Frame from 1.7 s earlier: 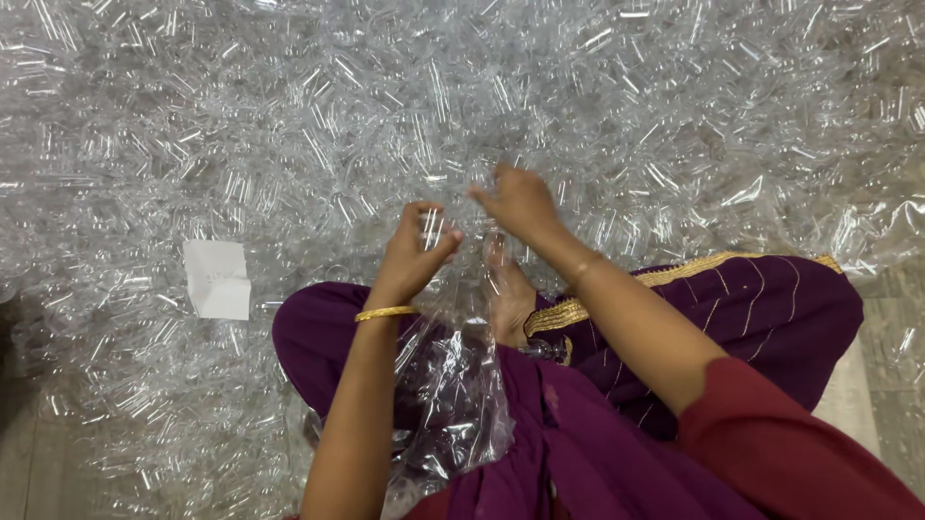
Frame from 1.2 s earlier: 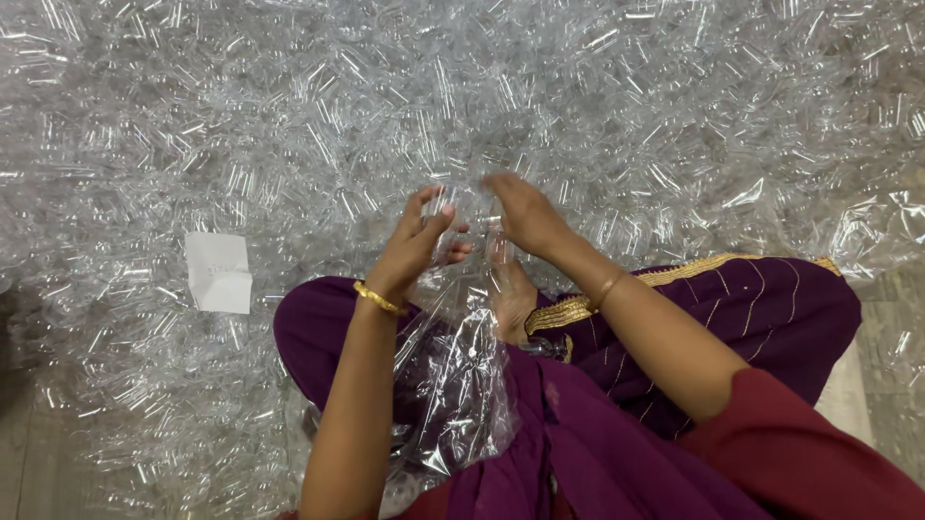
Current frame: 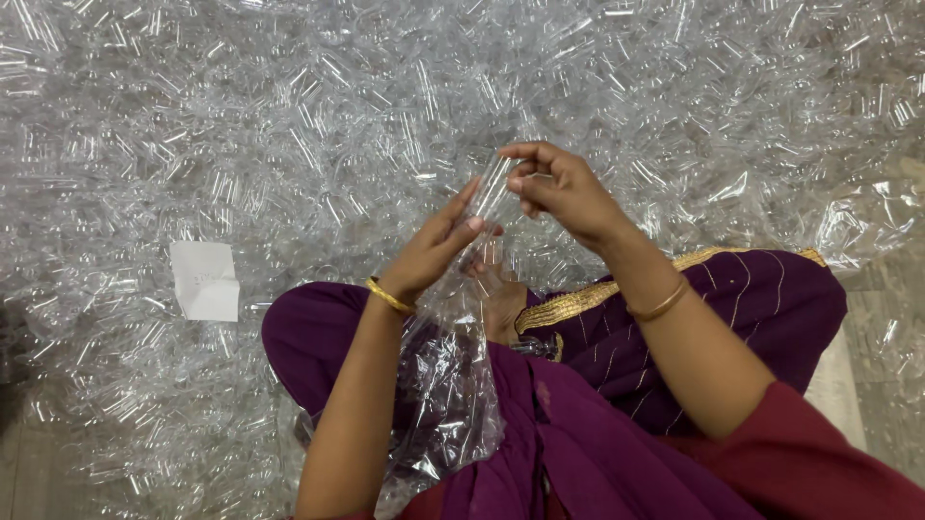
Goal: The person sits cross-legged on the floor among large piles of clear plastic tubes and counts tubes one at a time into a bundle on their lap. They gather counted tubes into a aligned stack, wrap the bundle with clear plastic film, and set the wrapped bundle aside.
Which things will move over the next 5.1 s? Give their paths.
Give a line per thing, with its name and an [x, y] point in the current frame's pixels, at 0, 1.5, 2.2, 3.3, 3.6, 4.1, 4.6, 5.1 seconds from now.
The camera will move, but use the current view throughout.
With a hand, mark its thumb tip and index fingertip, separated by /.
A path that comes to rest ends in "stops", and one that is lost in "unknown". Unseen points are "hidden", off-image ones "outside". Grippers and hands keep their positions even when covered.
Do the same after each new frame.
clear plastic bag: [434, 402] [434, 402] [434, 402] [440, 440] [415, 459] [395, 503] [416, 517] outside
bundle of clear plastic tubes: [488, 192] [502, 161] [481, 116] [528, 108] [539, 140] [534, 307] [492, 342] [377, 475]
left hand: [479, 219]/[477, 175] [448, 228]/[440, 170] [467, 223]/[444, 164] [450, 319]/[456, 306] [401, 295]/[413, 268] [396, 303]/[397, 306] [460, 316]/[461, 316] [458, 306]/[447, 325]
right hand: [517, 184]/[505, 158] [578, 125]/[561, 110] [573, 171]/[539, 155] [545, 239]/[591, 190] [574, 263]/[606, 214] [637, 325]/[627, 281] [604, 344]/[578, 299] [439, 500]/[394, 470]

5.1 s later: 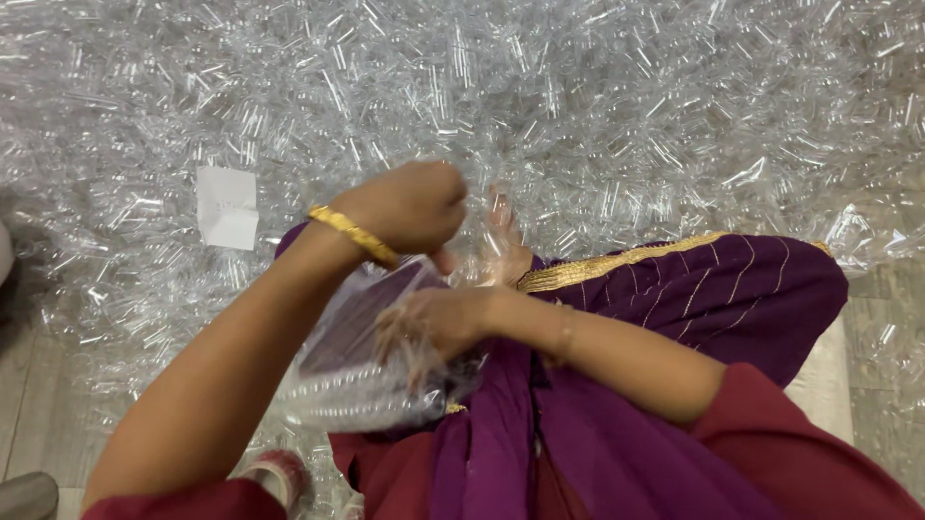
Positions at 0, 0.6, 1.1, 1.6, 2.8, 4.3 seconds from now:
clear plastic bag: [379, 354] [388, 320] [384, 267] stops
bundle of clear plastic tubes: hidden hidden hidden hidden [463, 160] [443, 156]
left hand: [447, 208]/[437, 227] [420, 192]/[436, 176] [429, 173]/[435, 164] [419, 153]/[423, 150] [462, 153]/[472, 126] [435, 161]/[444, 134]
right hand: [412, 390]/[377, 362] [491, 219]/[490, 206] [547, 162]/[549, 155] [544, 150]/[539, 150] [475, 158]/[477, 174] [541, 117]/[538, 107]

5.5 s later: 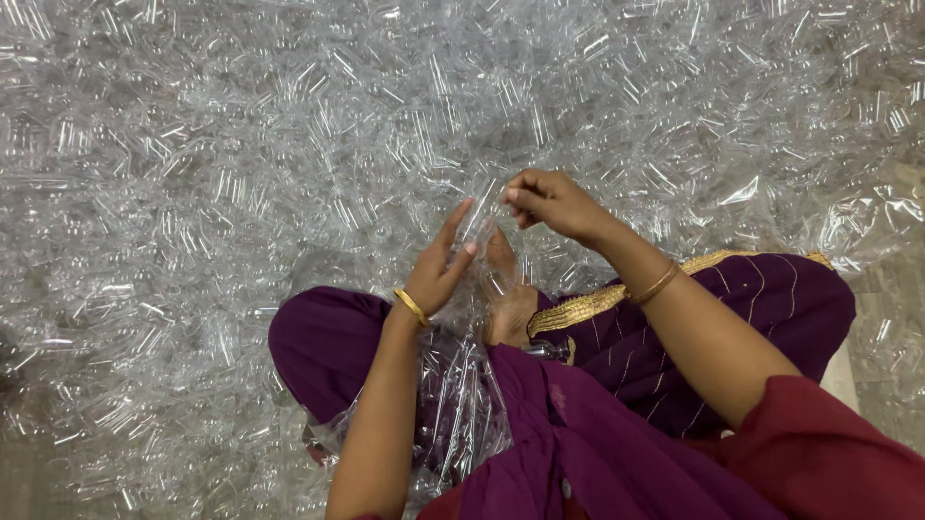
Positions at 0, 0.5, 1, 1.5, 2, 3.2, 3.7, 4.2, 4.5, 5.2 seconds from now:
clear plastic bag: [448, 419] [448, 419] [448, 419] [448, 419] [448, 419] [448, 419] [448, 419] [448, 419] [448, 458] [412, 455]
bundle of clear plastic tubes: [481, 217] [464, 198] [482, 194] [493, 179] [437, 136] [372, 86] [388, 65] [479, 131] [531, 150] [558, 168]
left hand: [475, 245]/[466, 197] [447, 256]/[433, 200] [444, 262]/[438, 209] [436, 256]/[437, 201] [462, 221]/[429, 168] [468, 172]/[412, 134] [491, 156]/[435, 113] [523, 214]/[487, 155] [505, 346]/[494, 317] [381, 322]/[402, 252]
right hand: [509, 193]/[505, 201] [521, 185]/[521, 145] [515, 155]/[514, 147] [552, 140]/[548, 132] [507, 214]/[515, 164] [561, 209]/[558, 171] [526, 196]/[534, 174] [535, 248]/[538, 204] [559, 249]/[578, 205] [604, 274]/[620, 227]

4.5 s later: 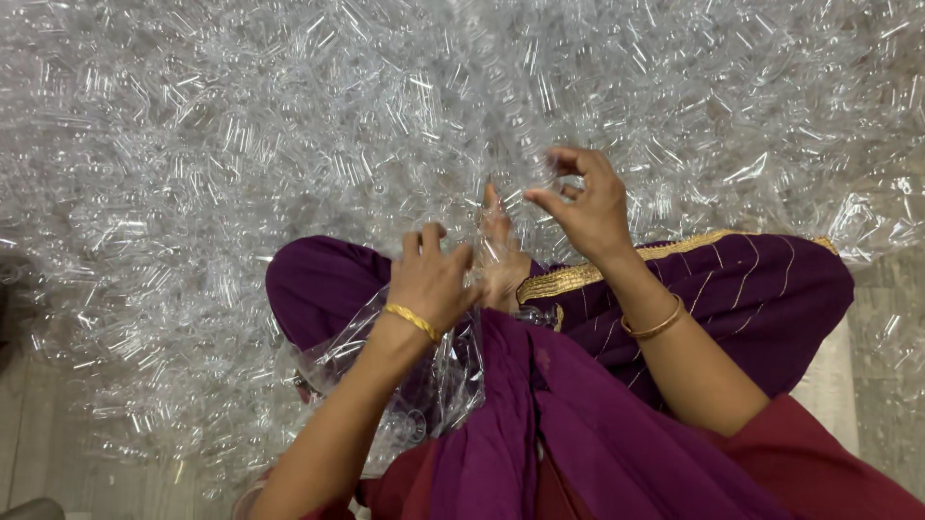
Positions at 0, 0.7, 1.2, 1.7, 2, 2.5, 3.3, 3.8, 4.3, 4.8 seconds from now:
clear plastic bag: [405, 383] [367, 366] [372, 385] [367, 392] [377, 384] [391, 346] stops
bundle of clear plastic tubes: [509, 98] [531, 115] [435, 292] [348, 393] [361, 401] hidden hidden hidden hidden hidden
bundle of clear plastic tubes: hidden hidden hidden hidden hidden hidden [488, 185] [466, 191] [445, 198] [438, 200]
left hand: [471, 288]/[462, 259] [348, 247]/[373, 184] [409, 231]/[434, 176] [411, 213]/[413, 174] [432, 211]/[420, 178] [516, 213]/[513, 171] [502, 204]/[494, 158] [445, 175]/[465, 165] [430, 170]/[460, 166] [419, 166]/[445, 165]
right hand: [526, 195]/[548, 153] [565, 219]/[583, 173] [527, 286]/[502, 246] [363, 385]/[324, 356] [445, 323]/[428, 304] [587, 184]/[583, 174] [527, 165]/[522, 168] [482, 169]/[476, 139] [498, 162]/[491, 142] [476, 181]/[474, 153]

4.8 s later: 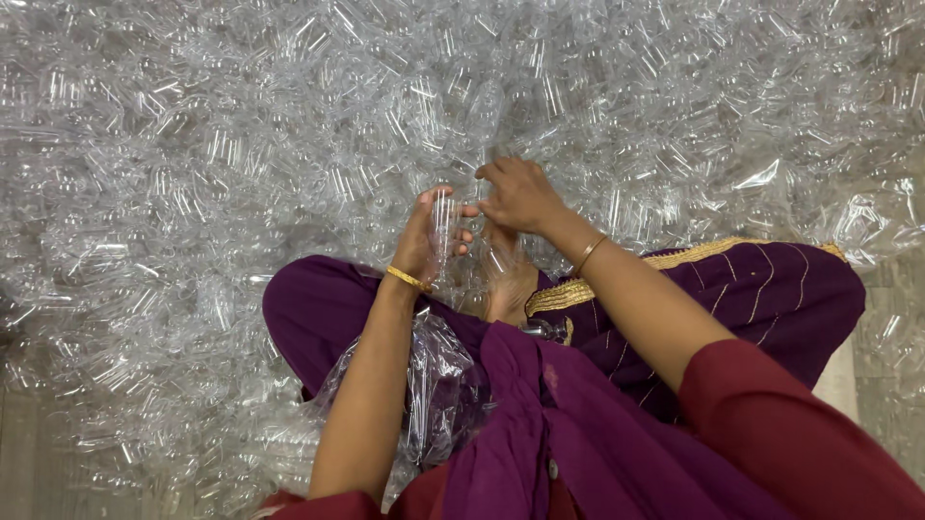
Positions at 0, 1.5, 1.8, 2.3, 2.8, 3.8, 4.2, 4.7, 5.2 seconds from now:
bundle of clear plastic tubes: [444, 227] [452, 223] [465, 238] [461, 225] [474, 196] [506, 185] [503, 188] [523, 191] [554, 161]
left hand: [424, 193]/[450, 189] [431, 194]/[455, 176] [443, 198]/[484, 196] [448, 199]/[467, 180] [473, 220]/[465, 175] [483, 239]/[472, 189] [489, 241]/[477, 184] [493, 245]/[489, 186] [498, 241]/[484, 189]
right hand: [481, 203]/[478, 174] [545, 233]/[532, 187] [547, 200]/[523, 160] [490, 115]/[484, 88] [512, 151]/[507, 150] [547, 136]/[539, 131] [543, 151]/[536, 146] [576, 167]/[567, 176] [624, 126]/[627, 100]

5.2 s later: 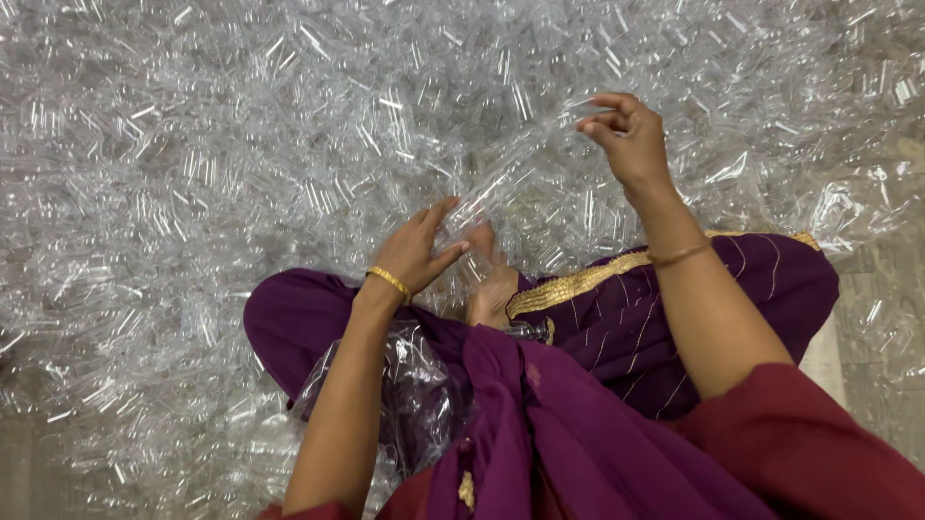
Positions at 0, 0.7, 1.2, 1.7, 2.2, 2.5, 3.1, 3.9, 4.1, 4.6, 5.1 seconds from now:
clear plastic bag: [397, 404] [397, 404] [397, 404] [394, 419] [392, 440] [398, 429] [371, 440] [342, 410] stops
bundle of clear plastic tubes: [517, 166] [450, 93] [487, 133] [516, 146] [501, 325] [516, 343] [406, 423] hidden hidden hidden hidden
left hand: [466, 248]/[451, 198] [474, 188]/[434, 129] [491, 184]/[490, 146] [459, 293]/[448, 278] [354, 382]/[344, 377] [440, 417]/[413, 410] [439, 373]/[416, 323] [439, 255]/[439, 223] [464, 224]/[458, 215] [502, 240]/[499, 193] [495, 223]/[471, 184]
right hand: [584, 128]/[586, 103] [560, 213]/[565, 178] [521, 273]/[522, 229] [548, 273]/[558, 225] [593, 338]/[579, 299] [606, 359]/[589, 322] [510, 402]/[481, 375] [474, 296]/[462, 275] [525, 282]/[515, 258] [563, 200]/[563, 195] [564, 235]/[576, 199]

